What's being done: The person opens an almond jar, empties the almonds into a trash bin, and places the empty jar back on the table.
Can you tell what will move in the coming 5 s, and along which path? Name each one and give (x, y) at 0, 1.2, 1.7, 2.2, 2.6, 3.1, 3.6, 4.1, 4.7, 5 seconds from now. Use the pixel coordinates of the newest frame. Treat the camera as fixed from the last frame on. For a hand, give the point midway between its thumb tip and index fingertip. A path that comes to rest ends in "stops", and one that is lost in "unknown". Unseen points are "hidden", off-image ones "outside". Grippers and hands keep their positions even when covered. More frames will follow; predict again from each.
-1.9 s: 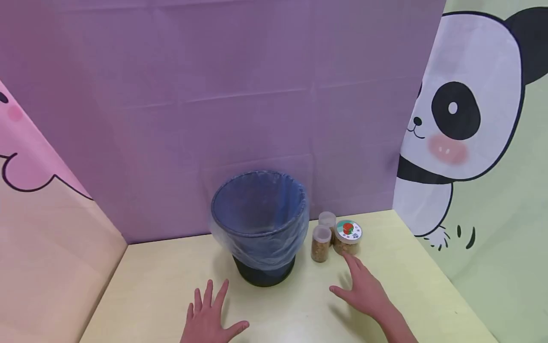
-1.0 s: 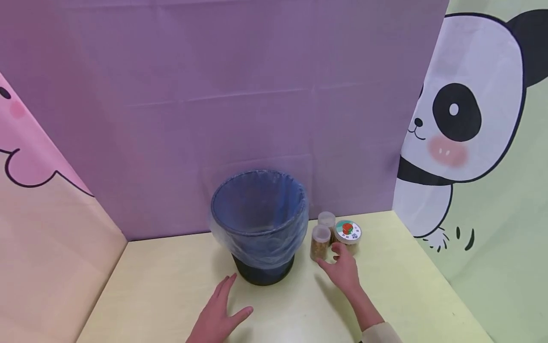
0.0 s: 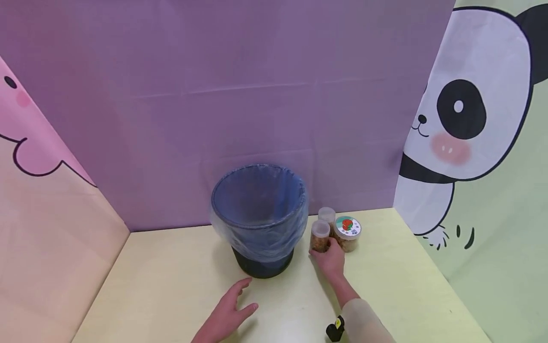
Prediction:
tall clear plastic almond jar: (319, 239) (326, 243) (325, 251) (319, 262) (313, 267) (303, 269) (296, 265) (291, 271) (283, 280) (284, 284)
translucent round jar lid: (320, 228) (327, 234) (326, 242) (316, 253) (303, 264) (288, 268) (275, 266) (269, 271) (258, 278) (258, 283)
left hand: (248, 287) (254, 286) (259, 285) (260, 283) (259, 277) (263, 271) (271, 265) (266, 270) (253, 273) (254, 278)
right hand: (310, 243) (314, 248) (314, 255) (309, 263) (307, 267) (300, 268) (296, 263) (292, 270) (289, 279) (289, 282)

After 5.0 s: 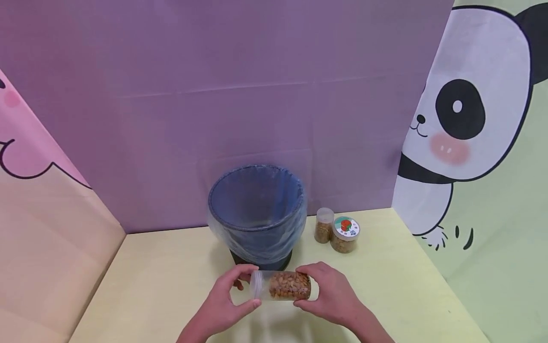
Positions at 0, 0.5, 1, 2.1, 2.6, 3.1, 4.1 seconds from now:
tall clear plastic almond jar: (282, 286) (281, 284) (281, 286) (274, 292) stops
translucent round jar lid: (256, 285) (256, 286) (257, 288) (249, 292) (246, 293) (246, 296) (245, 289)
left hand: (252, 280) (253, 284) (254, 284) (249, 284) (243, 280) (241, 283) (242, 274)
right hand: (287, 283) (287, 284) (287, 283) (279, 290) (277, 293) stops

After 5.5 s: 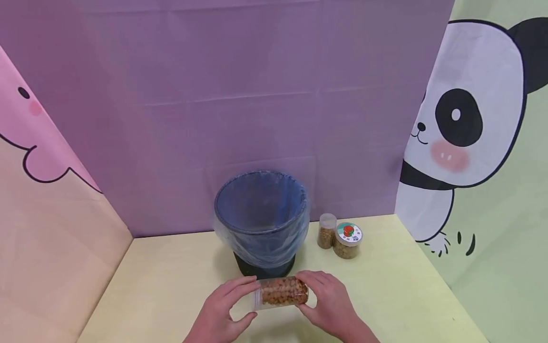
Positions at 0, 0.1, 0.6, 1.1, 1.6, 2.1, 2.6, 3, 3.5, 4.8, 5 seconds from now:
translucent round jar lid: (257, 295) (257, 294) (256, 299) (258, 297) (257, 295) (258, 298) (254, 299) (252, 300) (235, 299) (189, 298) (187, 296)
left hand: (251, 294) (251, 294) (248, 291) (249, 295) (249, 294) (252, 295) (250, 296) (247, 297) (232, 294) (187, 295) (186, 292)

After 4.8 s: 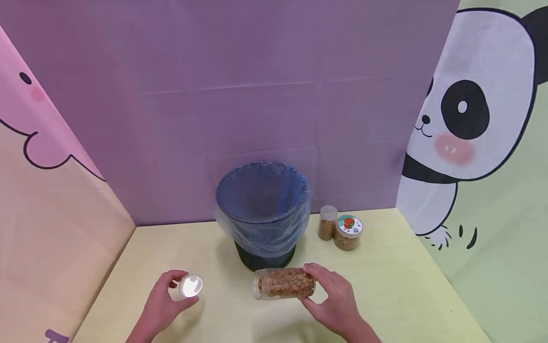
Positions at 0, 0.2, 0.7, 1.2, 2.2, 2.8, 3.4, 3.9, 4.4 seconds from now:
tall clear plastic almond jar: (284, 283) (287, 279) (290, 281) (290, 282) (310, 270) (340, 231) (346, 202) (340, 177) (328, 172)
translucent round jar lid: (191, 286) (189, 284) (187, 287) (180, 292) (180, 293) hidden hidden hidden hidden
left hand: (188, 283) (187, 281) (184, 282) (178, 289) (175, 283) (193, 249) (214, 219) (228, 213) (230, 216)
right hand: (294, 280) (296, 276) (300, 277) (298, 278) (317, 267) (345, 233) (350, 207) (345, 182) (334, 176)

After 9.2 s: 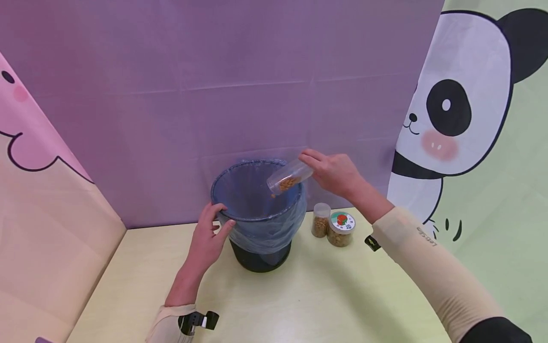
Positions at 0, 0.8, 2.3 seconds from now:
tall clear plastic almond jar: (290, 176) (286, 180) (269, 177)
right hand: (297, 165) (291, 164) (262, 161)

